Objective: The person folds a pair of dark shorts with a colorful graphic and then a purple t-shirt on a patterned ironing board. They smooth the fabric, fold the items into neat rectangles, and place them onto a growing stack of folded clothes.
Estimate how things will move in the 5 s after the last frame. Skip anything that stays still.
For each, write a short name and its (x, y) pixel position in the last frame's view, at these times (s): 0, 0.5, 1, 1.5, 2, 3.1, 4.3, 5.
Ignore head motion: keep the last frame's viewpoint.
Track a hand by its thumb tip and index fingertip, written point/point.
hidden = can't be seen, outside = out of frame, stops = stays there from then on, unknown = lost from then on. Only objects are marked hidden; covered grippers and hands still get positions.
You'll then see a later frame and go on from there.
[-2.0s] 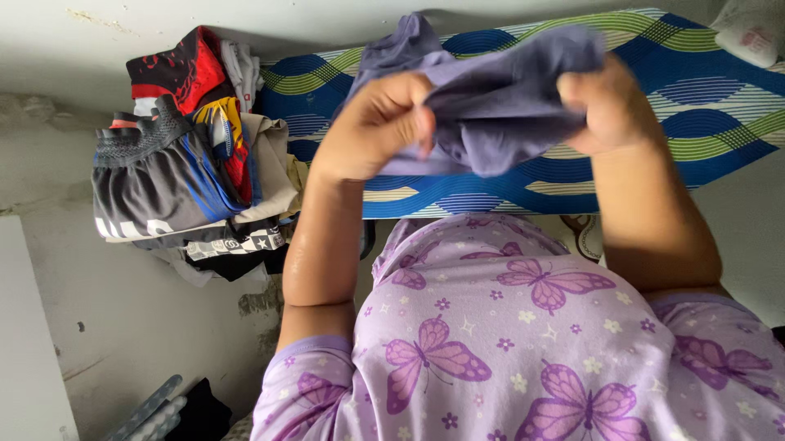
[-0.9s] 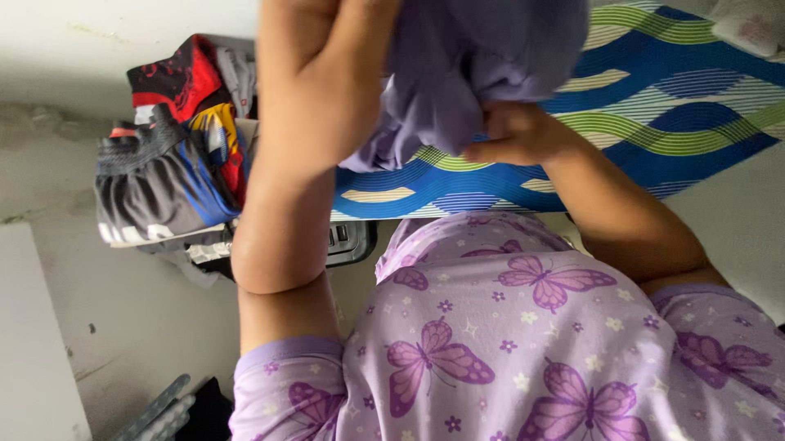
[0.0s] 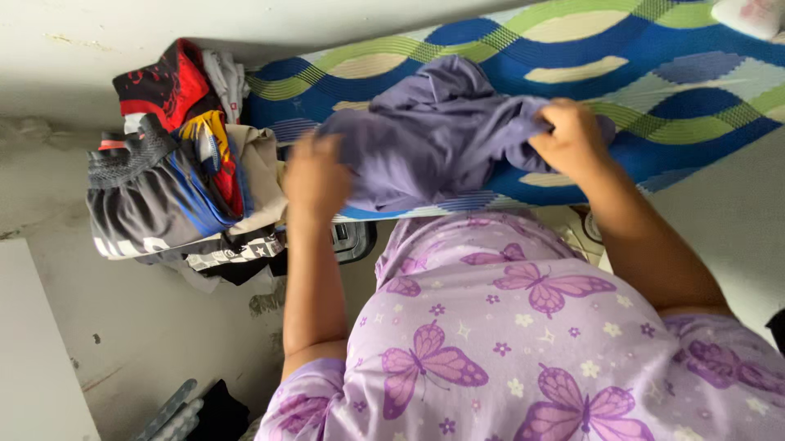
purple t-shirt: (435, 135) (451, 124) (449, 128) (447, 136) (437, 98) (481, 74) (464, 116) (446, 100)
left hand: (341, 161)/(330, 134) (390, 135)/(395, 106) (347, 147)/(353, 122) (358, 182)/(359, 184) (328, 79)/(305, 63) (334, 132)/(352, 124) (356, 178)/(368, 158) (399, 178)/(390, 175)
right hand: (527, 125)/(534, 116) (567, 87)/(591, 50) (578, 98)/(575, 86) (600, 149)/(599, 131) (555, 22)/(569, 5) (618, 73)/(573, 38) (612, 99)/(548, 115) (485, 157)/(494, 152)

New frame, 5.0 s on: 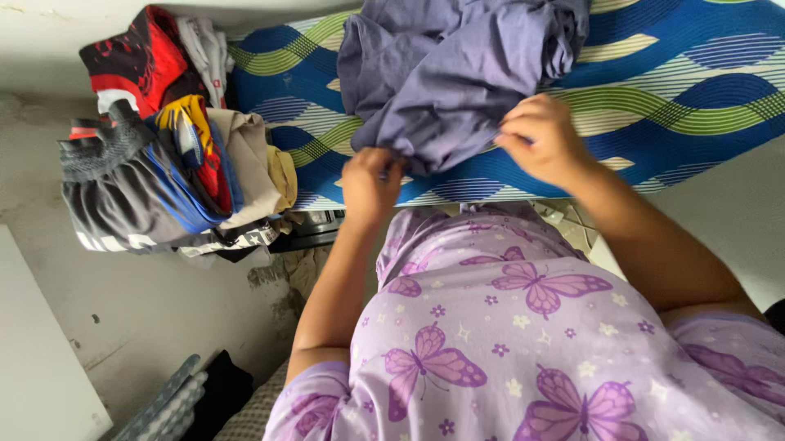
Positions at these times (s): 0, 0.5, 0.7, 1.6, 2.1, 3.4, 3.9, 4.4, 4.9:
purple t-shirt: (456, 74) (456, 71) (456, 88) (450, 88) (457, 107) (464, 79) (464, 82) (477, 84) (474, 83)
left hand: (403, 160)/(394, 156) (359, 148)/(360, 154) (392, 194)/(389, 185) (393, 188)/(395, 135) (369, 183)/(338, 180) (317, 70)/(337, 68) (346, 74)/(356, 75) (314, 78)/(322, 68) (325, 56)/(312, 34)
right hand: (497, 139)/(507, 133) (582, 95)/(579, 101) (568, 118)/(568, 99) (566, 76)/(569, 78) (602, 97)/(620, 87) (573, 18)/outside (567, 33)/outside (657, 27)/(677, 6) (617, 59)/(638, 31)

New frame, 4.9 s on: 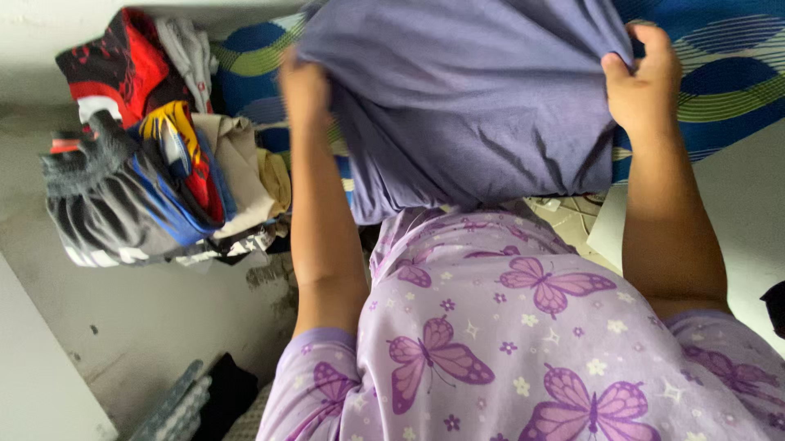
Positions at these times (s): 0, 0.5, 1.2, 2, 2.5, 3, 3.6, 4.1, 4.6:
purple t-shirt: (466, 92) (468, 98) (464, 98) (475, 102) (467, 109) (472, 113) (460, 101) (467, 86) (454, 24)
left hand: (314, 67)/(301, 45) (315, 40)/(309, 43) (294, 94)/(301, 109) (335, 122)/(335, 108) (332, 144)/(326, 144) (356, 168)/(330, 153) (358, 184)/(333, 170) (291, 107)/(306, 119) (248, 53)/(263, 40)
right hand: (612, 66)/(633, 36) (621, 72)/(633, 89) (630, 57)/(625, 62) (612, 95)/(612, 95) (597, 99)/(605, 110) (609, 115)/(616, 111) (591, 104)/(612, 98) (649, 8)/(636, 31) outside

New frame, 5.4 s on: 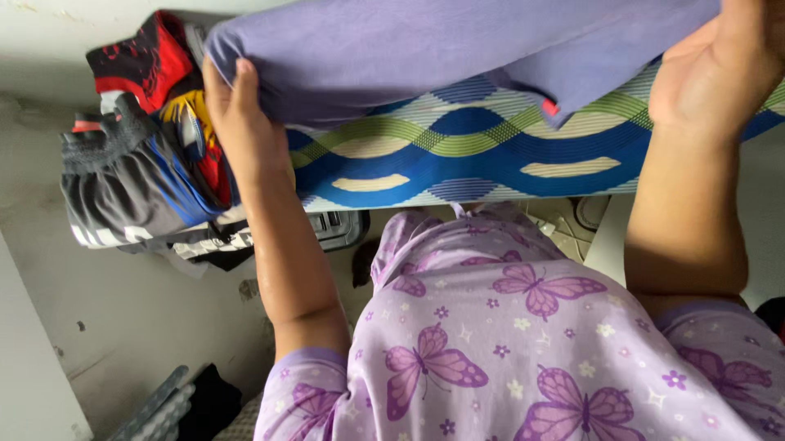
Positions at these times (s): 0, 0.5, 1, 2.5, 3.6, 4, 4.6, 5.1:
purple t-shirt: (460, 43) (488, 54) (551, 67) (503, 147) (471, 89) (469, 97) (468, 91) (462, 104)
left hand: (243, 61)/(235, 33) (208, 64)/(189, 50) (263, 95)/(238, 58) (286, 168)/(270, 159) (348, 101)/(324, 99) (359, 92)/(332, 65) (538, 167)/(539, 120) (541, 159)/(540, 143)

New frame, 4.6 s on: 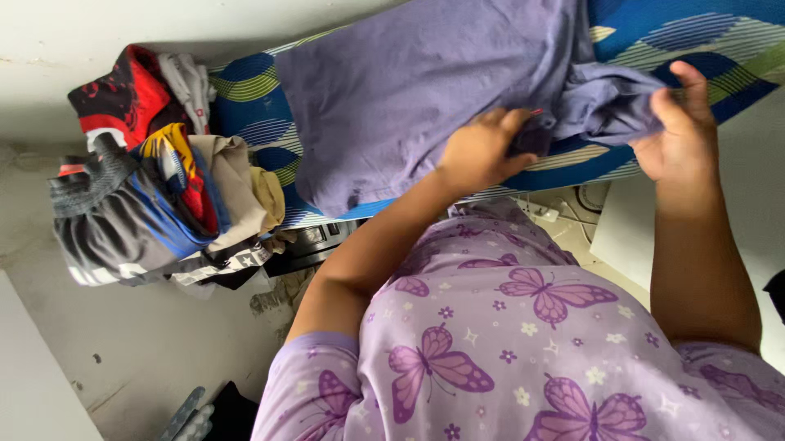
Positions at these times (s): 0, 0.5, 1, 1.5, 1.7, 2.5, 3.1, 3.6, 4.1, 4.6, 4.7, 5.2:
purple t-shirt: (448, 92) (443, 106) (449, 93) (451, 105) (469, 108) (469, 104) (464, 107) (474, 104) (483, 95) (487, 84) (492, 84) (483, 107)
left hand: (526, 161)/(521, 113) (528, 151)/(526, 136) (538, 155)/(533, 127) (546, 149)/(538, 130) (557, 163)/(558, 135) (370, 176)/(331, 162) (368, 172)/(321, 164) (330, 177)/(313, 162) (331, 170)/(330, 170) (330, 176)/(330, 172) (347, 178)/(339, 174) (358, 191)/(345, 189)
right hand: (654, 103)/(670, 73) (612, 119)/(608, 110) (626, 112)/(628, 89) (648, 64)/(650, 67) (660, 76)/(661, 65) (600, 153)/(611, 149) (602, 151)/(618, 148) (646, 162)/(659, 148) (453, 142)/(442, 113) (387, 166)/(363, 147) (361, 148)/(332, 140) (367, 138)/(337, 120)

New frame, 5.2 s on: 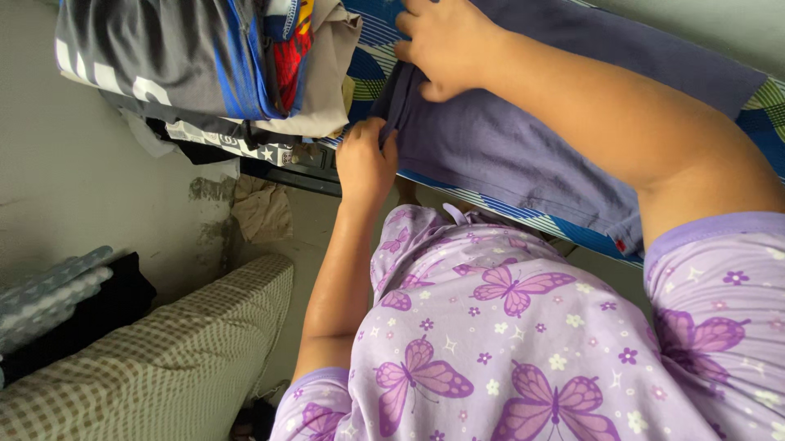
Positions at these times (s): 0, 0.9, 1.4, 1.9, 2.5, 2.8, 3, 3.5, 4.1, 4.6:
purple t-shirt: (552, 116) (545, 117) (537, 112) (553, 113) (558, 108) (555, 102) (557, 106) (557, 100) (567, 96) (585, 119)
left hand: (391, 132)/(381, 123) (407, 129)/(396, 133) (401, 133)/(395, 140) (404, 133)/(398, 108) (386, 39)/(388, 52) (388, 46)/(384, 37) (414, 65)/(410, 43) (385, 47)/(382, 46) (394, 127)/(383, 130) (450, 173)/(463, 157)
right hand: (429, 86)/(412, 51) (411, 44)/(391, 34) (401, 45)/(395, 32) (468, 55)/(474, 25) (475, 117)/(475, 98) (468, 144)/(463, 105) (469, 137)/(469, 97) (471, 140)/(469, 103) (418, 78)/(407, 62) (491, 104)/(478, 102)

